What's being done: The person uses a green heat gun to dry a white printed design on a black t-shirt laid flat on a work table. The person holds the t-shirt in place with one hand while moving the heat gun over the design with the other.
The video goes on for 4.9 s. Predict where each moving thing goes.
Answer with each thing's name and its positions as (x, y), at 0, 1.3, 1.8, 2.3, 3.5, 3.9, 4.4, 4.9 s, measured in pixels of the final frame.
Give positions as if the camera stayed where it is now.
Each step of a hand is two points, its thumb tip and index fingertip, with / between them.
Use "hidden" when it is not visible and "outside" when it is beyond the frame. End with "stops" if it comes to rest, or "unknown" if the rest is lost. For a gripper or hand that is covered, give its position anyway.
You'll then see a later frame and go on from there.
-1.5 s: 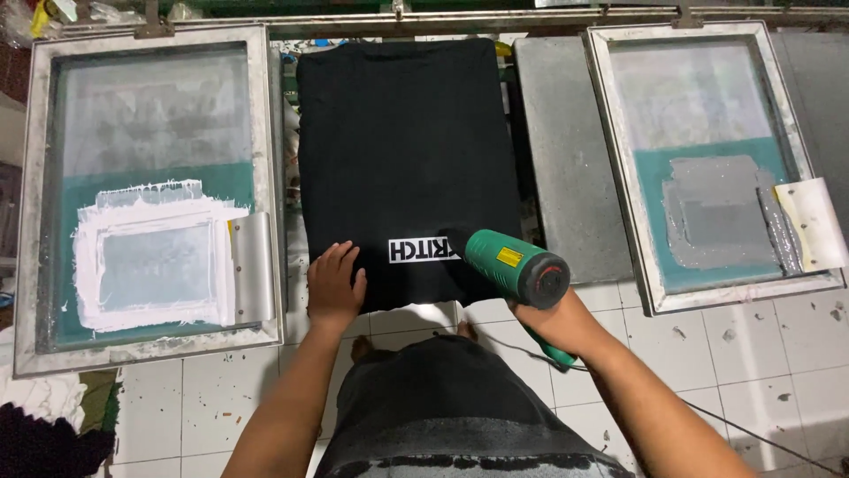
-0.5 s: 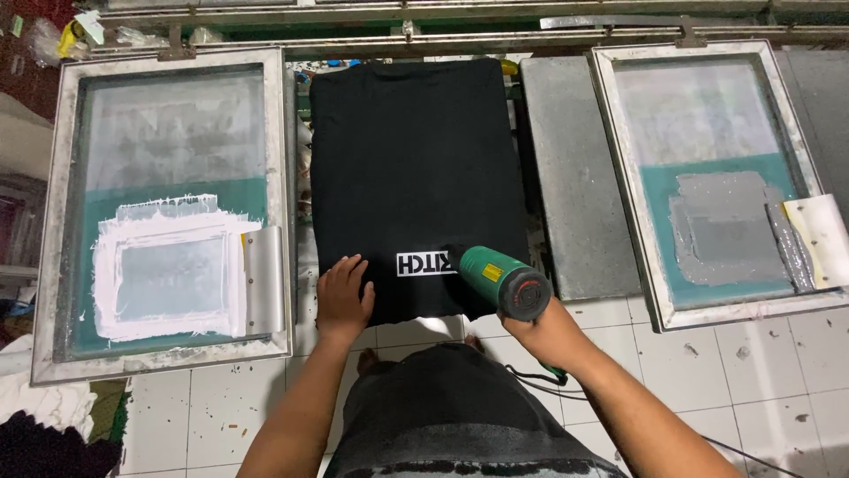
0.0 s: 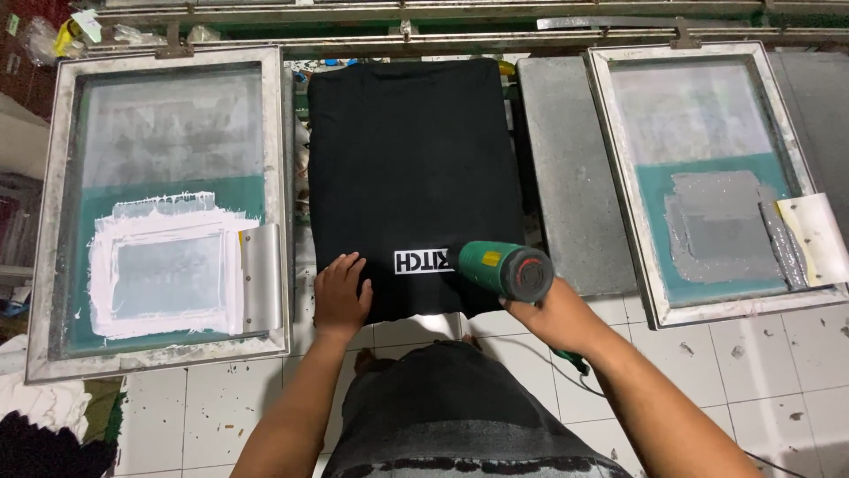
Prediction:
green heat gun: (508, 271) (477, 244) (457, 240) (469, 237) (489, 255) (450, 245) (418, 241) (451, 240)
left hand: (366, 280)/(363, 262) (351, 285)/(341, 256) (343, 290)/(333, 260) stops
right hand: (509, 298)/(501, 282) (478, 272)/(480, 281) (458, 265)/(476, 292) (463, 262)/(488, 291) (484, 281)/(501, 298) (446, 272)/(463, 287) (413, 265)/(430, 278) (447, 267)/(468, 286)

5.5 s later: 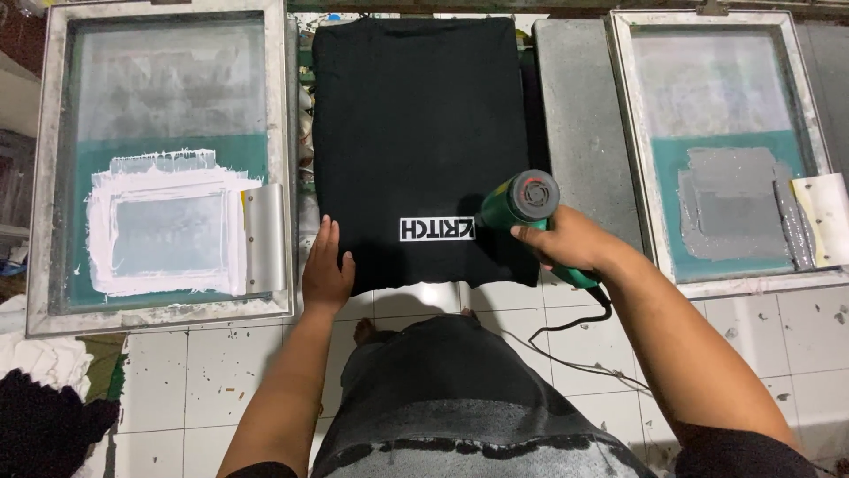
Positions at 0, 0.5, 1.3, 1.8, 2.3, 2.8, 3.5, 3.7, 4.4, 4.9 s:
green heat gun: (521, 204) (494, 224) (425, 206) (429, 204) (487, 196) (477, 206) (509, 204) (515, 209) (493, 210) (471, 222)
right hand: (510, 235)/(527, 255) (486, 255)/(500, 270) (417, 234)/(432, 247) (424, 229)/(444, 249) (482, 222)/(498, 246) (471, 237)/(488, 257) (503, 234)/(514, 249) (506, 239)/(518, 254) (486, 238)/(495, 247) (462, 251)/(470, 254)

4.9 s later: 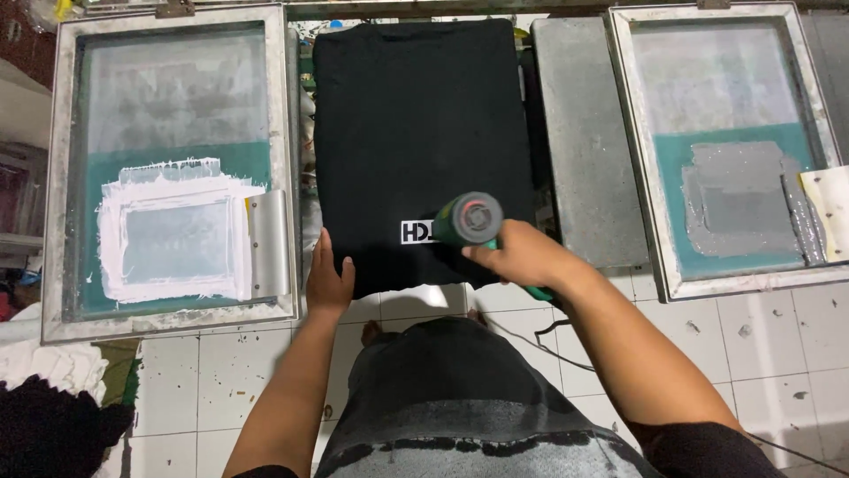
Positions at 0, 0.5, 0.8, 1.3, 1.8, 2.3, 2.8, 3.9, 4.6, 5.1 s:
green heat gun: (470, 224) (430, 208) (444, 202) (494, 199) (512, 203) (454, 203) (425, 214) (433, 234) (533, 224) (454, 231)
right hand: (461, 253)/(470, 256) (426, 234)/(443, 248) (440, 227)/(457, 243) (486, 228)/(506, 249) (504, 230)/(524, 254) (450, 230)/(470, 250) (423, 238)/(439, 250) (434, 261)/(441, 262) (523, 252)/(531, 252) (450, 256)/(455, 256)

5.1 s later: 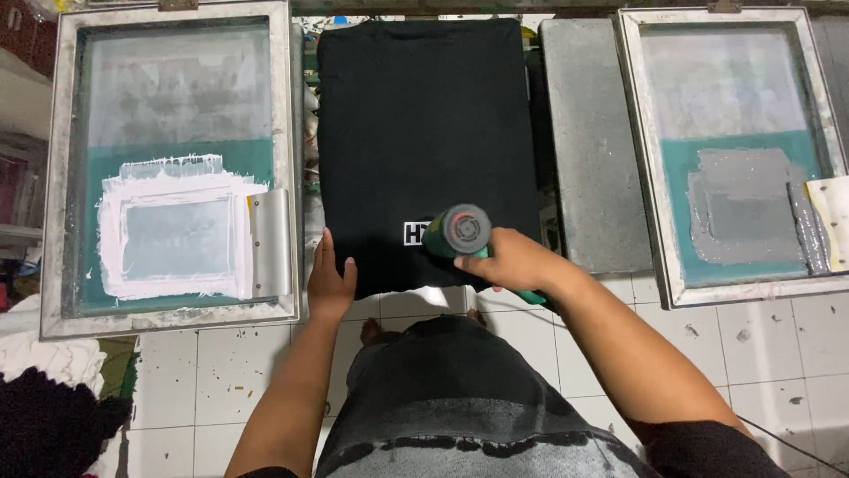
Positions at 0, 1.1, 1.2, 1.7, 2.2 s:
green heat gun: (459, 235) (478, 217) (496, 212) (467, 211) (538, 207)
right hand: (454, 260)/(459, 259) (473, 247)/(483, 259) (488, 243)/(502, 259) (464, 244)/(473, 252) (526, 242)/(531, 225)

